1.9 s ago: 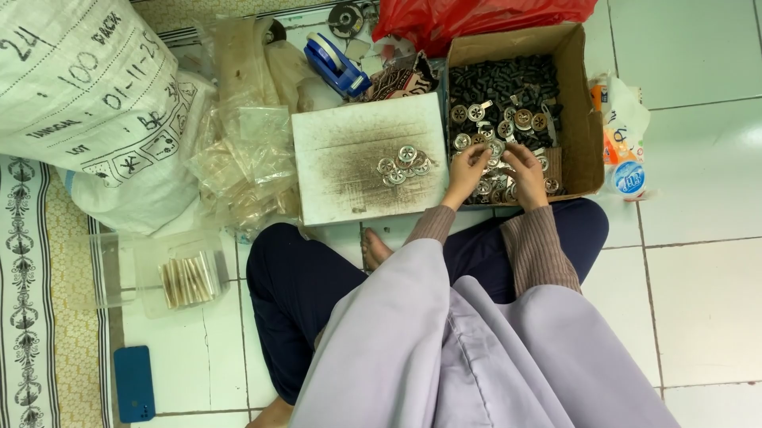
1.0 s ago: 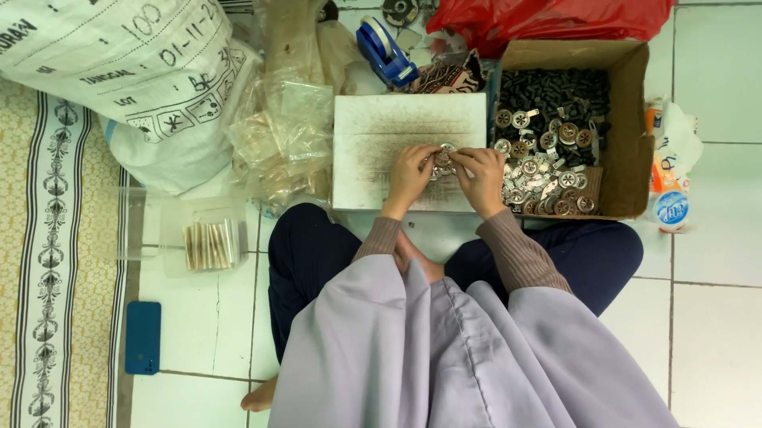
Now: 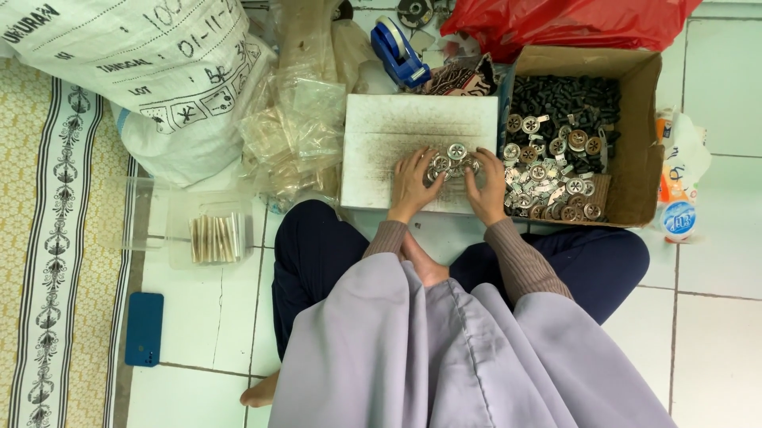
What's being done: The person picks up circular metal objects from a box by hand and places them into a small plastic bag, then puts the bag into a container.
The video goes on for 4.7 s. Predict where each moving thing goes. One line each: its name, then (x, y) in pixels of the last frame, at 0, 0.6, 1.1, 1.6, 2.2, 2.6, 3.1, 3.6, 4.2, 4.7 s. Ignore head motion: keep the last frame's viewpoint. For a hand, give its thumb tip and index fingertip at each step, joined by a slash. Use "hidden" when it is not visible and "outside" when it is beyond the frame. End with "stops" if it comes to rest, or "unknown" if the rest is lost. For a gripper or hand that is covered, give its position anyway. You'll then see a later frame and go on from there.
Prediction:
round metal disc: hidden hidden hidden hidden hidden hidden hidden hidden (543, 173) (481, 165)
left hand: (446, 173)/(438, 150) (539, 178)/(550, 163) (523, 187)/(523, 188) (545, 172)/(543, 165) (521, 191)/(523, 188) (521, 190)/(521, 187) (520, 192)/(518, 193) (524, 193)/(523, 179) (545, 167)/(540, 163) (472, 159)/(473, 155)
right hand: (467, 165)/(471, 150) (527, 187)/(536, 170) (521, 194)/(526, 183) (549, 169)/(542, 168) (524, 193)/(538, 175) (526, 188)/(532, 177) (530, 188)/(534, 171) (537, 184)/(536, 174) (551, 168)/(551, 163) (485, 166)/(490, 156)

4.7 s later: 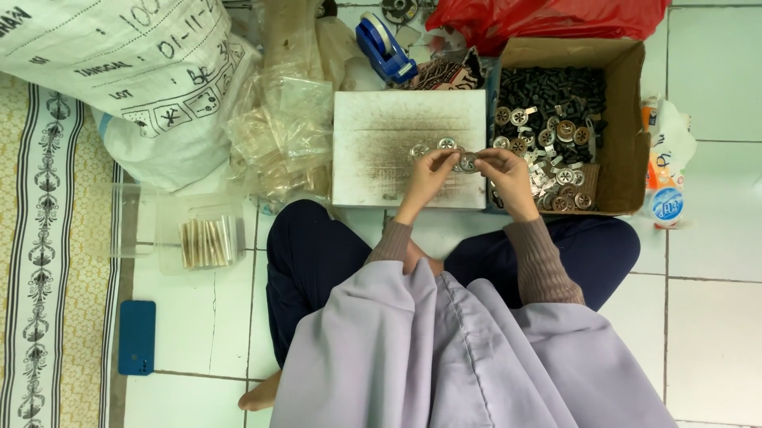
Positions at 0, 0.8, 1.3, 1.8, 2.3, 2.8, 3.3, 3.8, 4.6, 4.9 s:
small clear plastic bag: hidden hidden hidden hidden (301, 120) (297, 132) (341, 165) (371, 148) (406, 159) (390, 153)
left hand: (459, 155)/(459, 151) (432, 167)/(426, 144) (439, 170)/(431, 150) (342, 158)/(328, 145) (304, 163)/(283, 160) (309, 150)/(311, 148) (294, 160)/(285, 153) (353, 156)/(337, 146) (380, 171)/(374, 168) (361, 166)/(356, 171)
right hand: (472, 161)/(476, 151) (451, 162)/(456, 139) (443, 165)/(447, 143) (362, 162)/(360, 145) (310, 165)/(307, 140) (323, 158)/(317, 151) (340, 135)/(337, 141) (390, 137)/(381, 140) (444, 119)/(429, 126) (432, 92)/(422, 101)

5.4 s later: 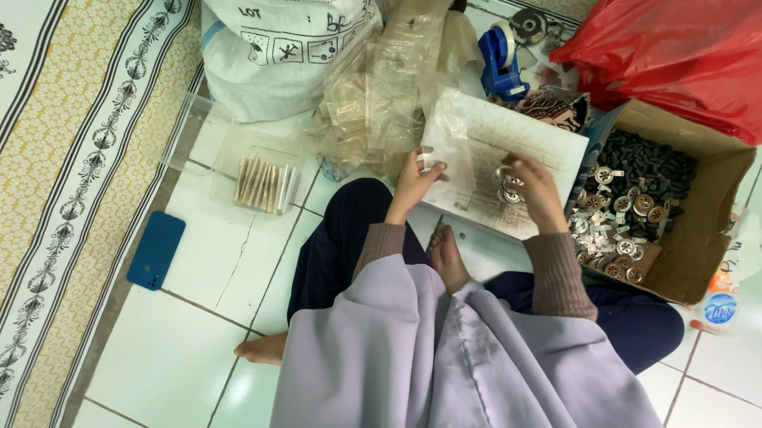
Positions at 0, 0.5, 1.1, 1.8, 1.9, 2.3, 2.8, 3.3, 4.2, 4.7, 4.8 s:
small clear plastic bag: (450, 149) (458, 148) (464, 154) (452, 152) (454, 152) (457, 149) (459, 154) (434, 125) (461, 156) stops
round metal disc: hidden hidden hidden hidden hidden (515, 177) (516, 163) (438, 135) (418, 146) stops
left hand: (448, 164)/(427, 148) (483, 179)/(464, 155) (496, 186)/(489, 173) (461, 150)/(460, 147) (462, 149)/(462, 146) (481, 166)/(478, 158) (501, 170)/(499, 165) (432, 125)/(430, 120) (506, 180)/(504, 176) (505, 175)/(505, 171) (499, 170)/(499, 165)
right hand: (516, 162)/(513, 152) (485, 171)/(499, 154) (496, 167)/(503, 155) (502, 172)/(510, 150) (504, 189)/(514, 160) (514, 178)/(515, 170) (522, 166)/(525, 161) (501, 180)/(503, 156) (526, 182)/(523, 169) (511, 176)/(525, 153) (514, 171)/(525, 151)

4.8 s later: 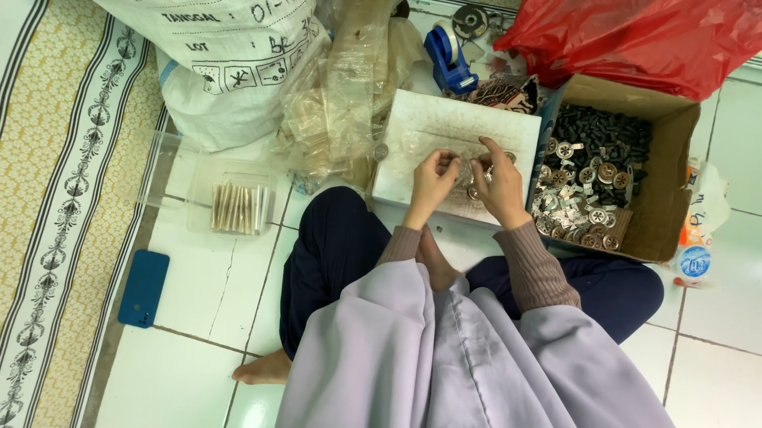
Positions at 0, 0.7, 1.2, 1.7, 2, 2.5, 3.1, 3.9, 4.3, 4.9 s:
small clear plastic bag: (421, 152) (427, 145) (433, 177) (427, 173) (390, 134) (429, 167) (428, 172) (449, 161) (451, 168) (445, 166)
round metal disc: (380, 151) (388, 167) (393, 178) (394, 178) (392, 175) (389, 170) (392, 173) (401, 173) stops
round metal disc: (463, 170) (438, 178) (421, 183) (419, 179) (418, 176) (416, 170) (419, 171) hidden hidden hidden
round metal disc: (508, 157) (508, 157) (517, 159) (479, 190) (476, 187) (476, 186) (486, 161) hidden hidden hidden
left hand: (460, 161)/(459, 157) (414, 134)/(415, 128) (476, 164)/(476, 161) (456, 151)/(457, 148) (372, 127)/(370, 122) (469, 157)/(469, 153) (479, 159)/(478, 155) (446, 139)/(448, 136) (461, 153)/(463, 151) (468, 150)/(468, 147)
right hand: (473, 161)/(480, 140) (456, 178)/(456, 164) (523, 158)/(515, 148) (503, 150)/(506, 139) (470, 194)/(473, 171) (467, 193)/(477, 176) (492, 158)/(495, 154) (485, 182)/(488, 168) (473, 180)/(482, 166) (489, 165)/(495, 158)

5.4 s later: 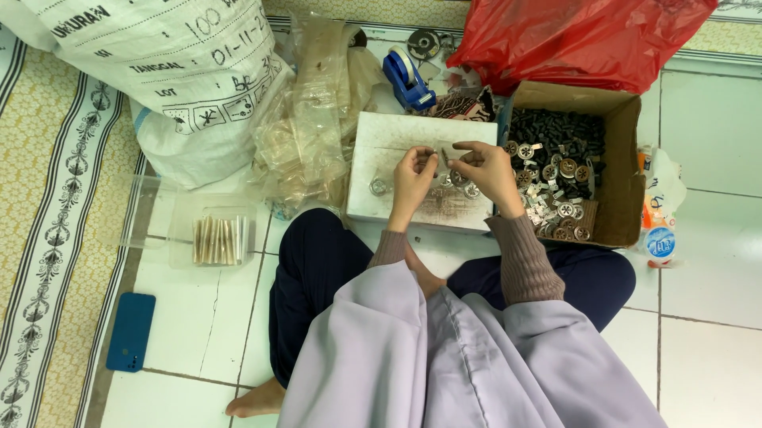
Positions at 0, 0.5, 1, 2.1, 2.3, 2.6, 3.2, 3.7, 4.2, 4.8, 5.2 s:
small clear plastic bag: (411, 175) (396, 140) (411, 175) (415, 175) (414, 173) (405, 173) (383, 155) (400, 166) (407, 171) (408, 171) (399, 170)
round metal disc: hidden hidden hidden hidden hidden (467, 188) (466, 186) (465, 185) (466, 181) (468, 169) (437, 162)
left hand: (435, 155)/(435, 152) (377, 132)/(377, 129) (448, 155)/(448, 151) (422, 155)/(423, 151) (417, 153)/(418, 148) (419, 155)/(420, 151) (366, 140)/(367, 136) (408, 148)/(409, 145) (429, 161)/(430, 156) (423, 157)/(424, 153) (421, 153)/(422, 148)
right hand: (447, 163)/(452, 148) (470, 164)/(472, 150) (455, 166)/(462, 142) (438, 193)/(442, 163) (446, 190)/(447, 166) (458, 154)/(462, 141) (456, 184)/(453, 162) (462, 196)/(458, 185) (460, 194)/(464, 176) (466, 162)/(473, 156) (437, 160)/(444, 155)

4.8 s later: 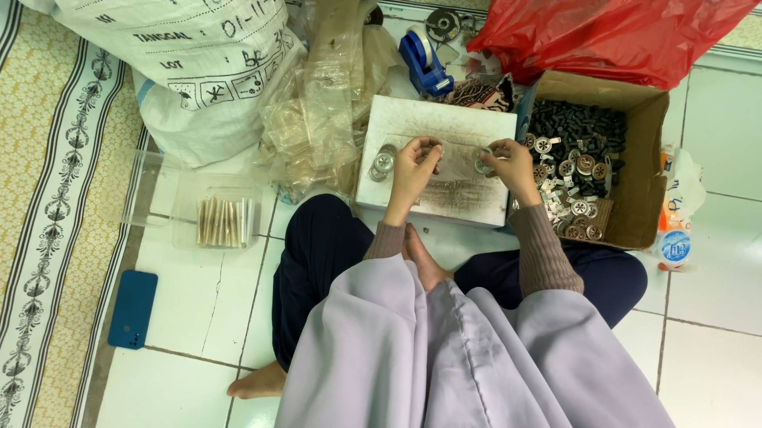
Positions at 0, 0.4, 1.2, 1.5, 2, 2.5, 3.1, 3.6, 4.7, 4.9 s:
small clear plastic bag: (423, 162) (414, 161) (414, 135) (449, 148) (499, 134) (476, 134) (467, 132) (468, 149) (443, 163) (434, 172)
round metal disc: (483, 162) (454, 154) hidden hidden hidden hidden hidden hidden hidden hidden
left hand: (440, 149)/(441, 144) (438, 144)/(440, 139) (394, 118)/(393, 114) (427, 128)/(426, 125) (449, 149)/(436, 119) (441, 164)/(445, 166) (437, 144)/(436, 141) (439, 142)/(441, 139) (409, 150)/(410, 147) (419, 152)/(416, 150)
right hand: (482, 154)/(489, 148) (455, 152)/(463, 147) (453, 199)/(464, 170) (424, 188)/(456, 147) (499, 145)/(474, 136) (491, 148)/(475, 144) (488, 156)/(472, 149) (496, 146)/(481, 145) (475, 162)/(463, 154) (465, 170)/(454, 163)

